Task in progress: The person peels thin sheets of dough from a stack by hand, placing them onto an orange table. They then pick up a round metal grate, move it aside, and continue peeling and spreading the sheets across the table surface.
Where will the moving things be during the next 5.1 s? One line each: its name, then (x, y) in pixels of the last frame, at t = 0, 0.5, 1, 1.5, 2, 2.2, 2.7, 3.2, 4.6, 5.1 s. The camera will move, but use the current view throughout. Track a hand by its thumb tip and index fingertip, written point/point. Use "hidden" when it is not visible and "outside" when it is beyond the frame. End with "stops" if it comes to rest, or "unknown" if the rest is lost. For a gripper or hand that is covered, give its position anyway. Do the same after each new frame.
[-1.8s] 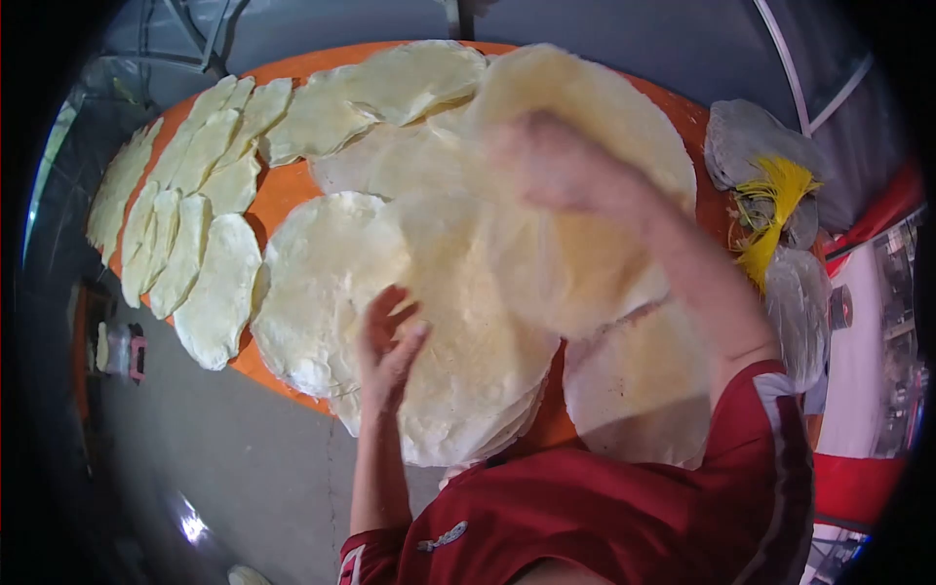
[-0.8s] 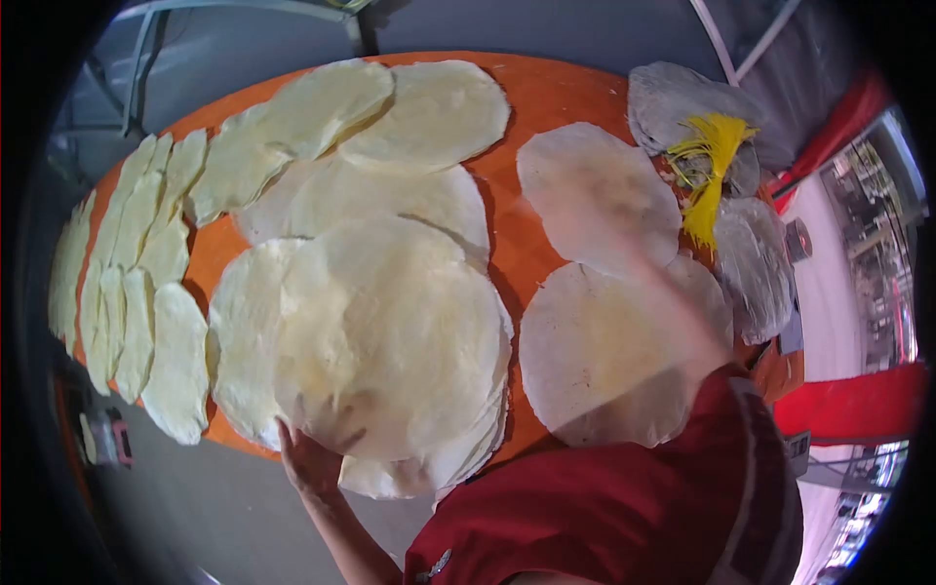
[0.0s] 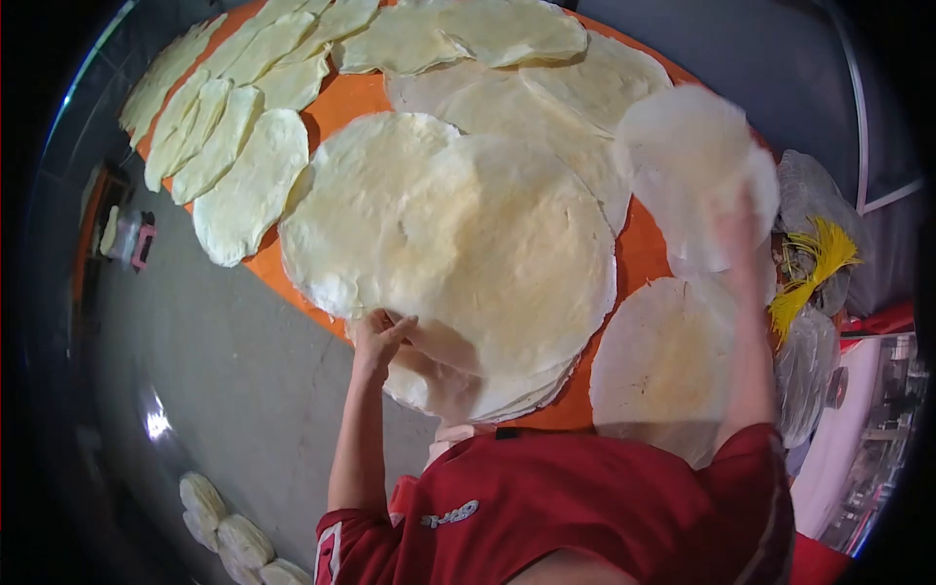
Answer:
stack of dough sheets: (490, 314) (484, 317) (473, 320) (513, 327) (464, 248) (386, 200) (413, 262) (429, 267) hidden hidden
stack of dough sheets: (358, 205) (358, 205) (358, 205) (357, 203) (273, 223) (234, 173) (329, 192) stops
thin dough sheet: (497, 252) (615, 190) (627, 217) (627, 217) (627, 217) (627, 217) (627, 217) (627, 217) hidden hidden
thin dough sheet: hidden hidden hidden hidden hidden hidden hidden hidden (358, 240) (728, 104)
left hand: (411, 316)/(408, 322) (355, 352)/(332, 348) (314, 325)/(348, 314) (286, 236)/(293, 223) (197, 192)/(215, 144) (154, 179)/(156, 144) (306, 289)/(320, 270) (323, 293)/(332, 264) (229, 253)/(277, 240) (367, 214)/(380, 203)
right hand: (696, 194)/(712, 184) (755, 201)/(747, 195) (543, 363)/(585, 336) (655, 367)/(659, 353) (772, 136)/(780, 97) (702, 281)/(721, 223) (381, 328)/(418, 280) (335, 307)/(359, 288) (349, 239)/(357, 239) (683, 149)/(698, 151)

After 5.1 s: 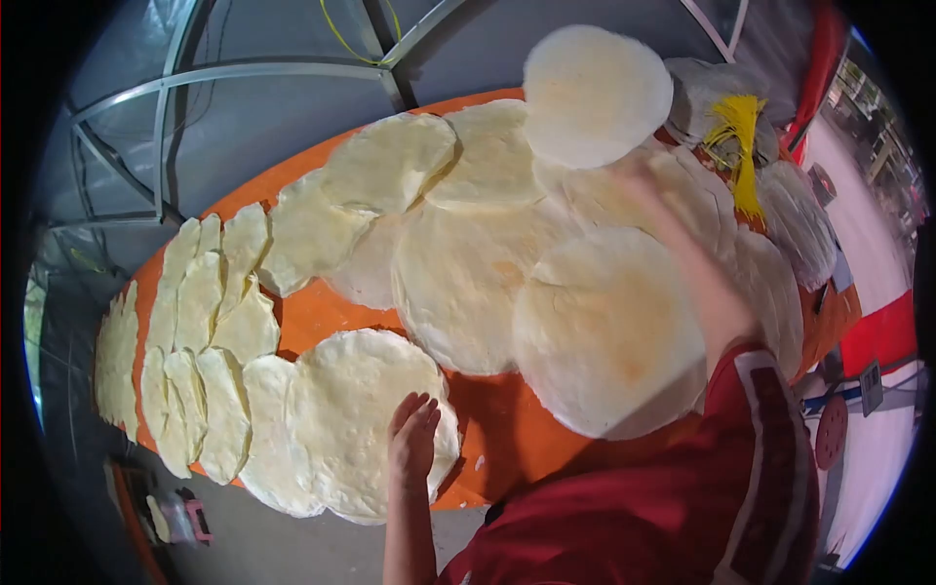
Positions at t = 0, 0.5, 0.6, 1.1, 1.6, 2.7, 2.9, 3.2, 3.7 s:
stack of dough sheets: (468, 278) (464, 275) (463, 277) (451, 279) (392, 353) (392, 353) (392, 353) (392, 353) (389, 341)
stack of dough sheets: (490, 154) (486, 152) (486, 153) (487, 110) (466, 309) hidden hidden hidden hidden
thin dough sheet: (597, 97) (630, 201) (630, 201) hidden hidden hidden hidden hidden hidden
thin dough sheet: hidden hidden hidden hidden hidden (455, 376) (407, 286) (508, 252) (455, 294)
left hand: (419, 410)/(416, 393) (432, 345)/(411, 338) (431, 335)/(412, 331) (373, 304)/(369, 311) (438, 358)/(424, 344) (339, 454)/(367, 425) (353, 475)/(337, 472) (367, 467)/(365, 459) (355, 438)/(349, 427)
right hand: (598, 169)/(607, 158) (513, 202)/(504, 180) (516, 198)/(509, 177) (504, 97)/(509, 99) (461, 378)/(471, 361) (436, 433)/(424, 406) (489, 239)/(485, 228) (600, 232)/(616, 197) (368, 446)/(366, 413)

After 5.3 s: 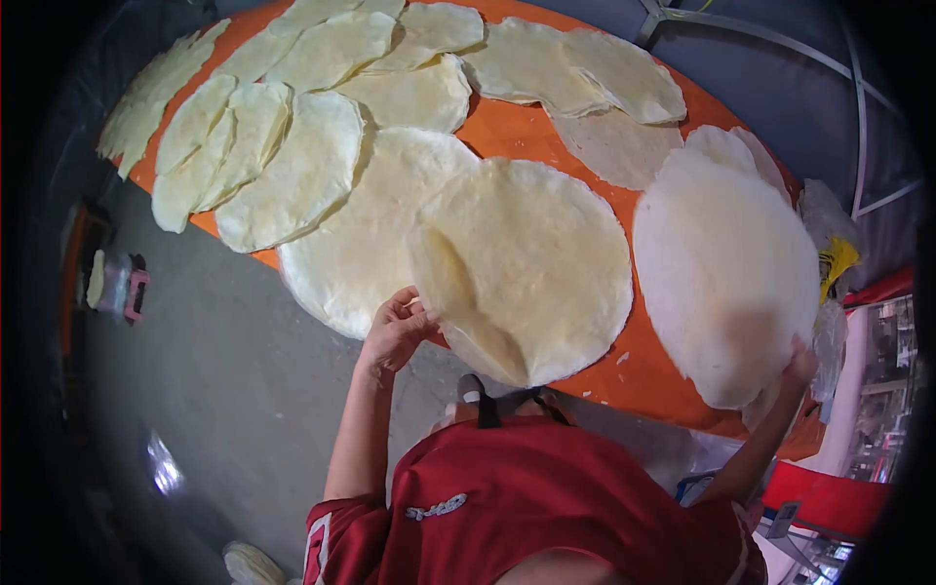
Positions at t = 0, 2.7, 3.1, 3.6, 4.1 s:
stack of dough sheets: (524, 66) (524, 66) (524, 66) (524, 66) (544, 68)
thin dough sheet: hidden (471, 216) (518, 136) (735, 131) (739, 145)
left hand: (435, 314)/(437, 291) (320, 321)/(367, 300) (362, 264)/(382, 243) (406, 259)/(414, 252) (429, 257)/(427, 253)
right hand: (797, 333)/(798, 327) (515, 222)/(517, 196) (553, 126)/(538, 132) (683, 149)/(685, 155) (643, 84)/(639, 81)

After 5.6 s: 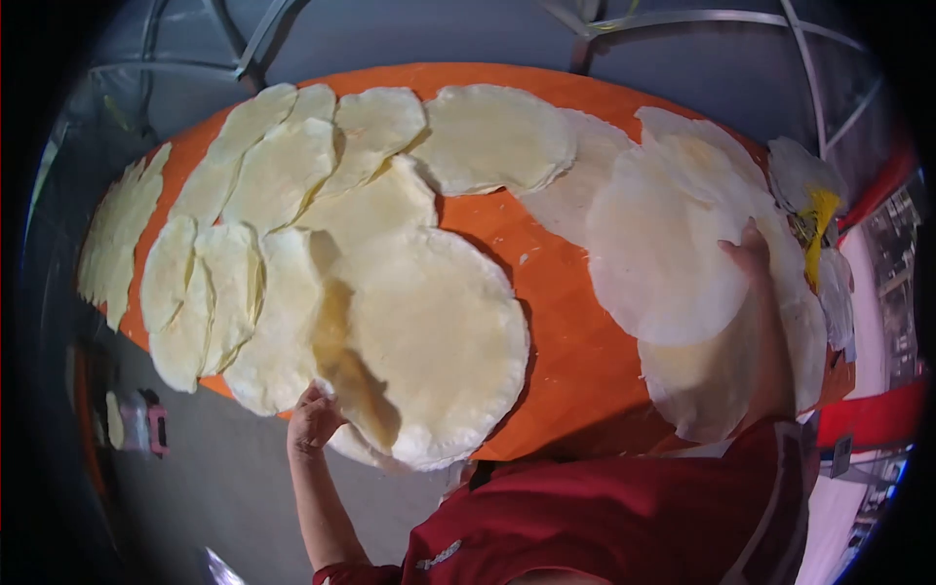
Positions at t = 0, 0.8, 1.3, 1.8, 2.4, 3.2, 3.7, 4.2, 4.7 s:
stack of dough sheets: (424, 344) (412, 346) (418, 349) (408, 365) (412, 351) hidden hidden hidden hidden
stack of dough sheets: (493, 139) (493, 139) (493, 139) (493, 139) (493, 139) (494, 141) (516, 180) (407, 297) (409, 328)
thin dough sheet: (670, 246) (621, 279) (621, 279) hidden hidden hidden hidden hidden hidden
thin dough sheet: hidden hidden (386, 366) (649, 364) (638, 370) hidden hidden hidden hidden
thin dough sheet: hidden hidden hidden hidden hidden hidden hidden (490, 157) (554, 102)
left hand: (332, 395)/(337, 372) (337, 383)/(346, 369) (331, 371)/(334, 373) (288, 382)/(305, 373) (276, 409)/(299, 382) (354, 378)/(356, 364) (398, 270)/(431, 258) (333, 320)/(323, 304) (293, 385)/(276, 375)
right hand: (726, 240)/(739, 221) (350, 377)/(360, 366) (380, 349)/(384, 351) (719, 376)/(732, 365) (353, 375)/(361, 386) (492, 188)/(489, 174) (519, 248)/(510, 246) (546, 155)/(550, 158) (591, 36)/(595, 34)

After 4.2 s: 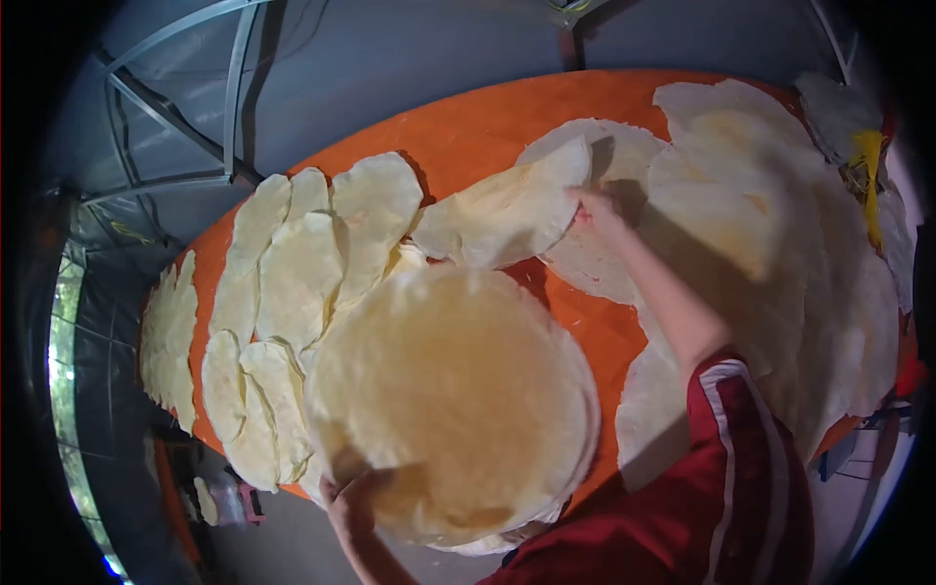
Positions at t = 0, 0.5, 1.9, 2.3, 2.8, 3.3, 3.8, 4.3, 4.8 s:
stack of dough sheets: (450, 402) (463, 422) (463, 422) (463, 422) (463, 422) (463, 422) (461, 420) (442, 430) (456, 422)
thin dough sheet: (600, 219) (600, 219) (600, 219) (600, 219) (554, 197) (601, 142) (623, 265) stops
thin dough sheet: (505, 212) (554, 130) (724, 213) (707, 100) (670, 149) hidden hidden hidden hidden
left hand: (373, 473)/(361, 455) (357, 509)/(341, 499) (382, 487)/(367, 473) (385, 499)/(371, 486) (389, 511)/(375, 499) (418, 508)/(396, 496) (412, 517)/(395, 513) (404, 519)/(394, 499) (408, 507)/(395, 482)
right hand: (566, 195)/(572, 195) (568, 33)/(572, 29) (748, 90)/(750, 90) (690, 119)/(687, 109) (578, 271)/(578, 254) (721, 79)/(716, 76) (584, 332)/(576, 288) (416, 534)/(401, 480) (408, 507)/(414, 480)

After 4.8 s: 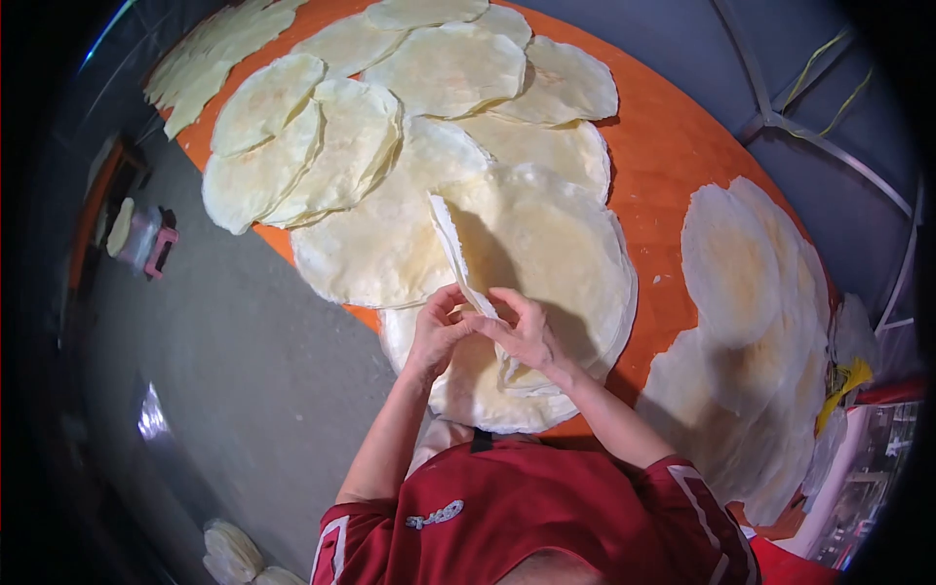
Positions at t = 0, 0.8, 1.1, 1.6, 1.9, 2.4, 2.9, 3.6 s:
stack of dough sheets: (534, 278) (505, 298) (509, 313) (510, 311) (495, 319) hidden hidden hidden
stack of dough sheets: (383, 227) (383, 227) (383, 227) (383, 227) (383, 227) (532, 271) (461, 258) (451, 257)
thin dough sheet: (468, 271) (658, 263) (693, 309) (698, 313) hidden hidden hidden hidden
thin dough sheet: hidden hidden hidden (493, 295) (663, 310) (689, 333) hidden hidden
left hand: (479, 319)/(470, 287) (399, 293)/(400, 305) (387, 305)/(403, 304) (393, 325)/(389, 312) (405, 362)/(412, 354) (550, 318)/(550, 292) (348, 276)/(361, 247) (351, 272)/(359, 258)
right hand: (485, 317)/(492, 297) (735, 280)/(730, 260) (759, 307)/(775, 301) (486, 307)/(480, 301) (751, 335)/(727, 321) (694, 409)/(718, 395) (662, 398)/(671, 385) (387, 287)/(396, 278)

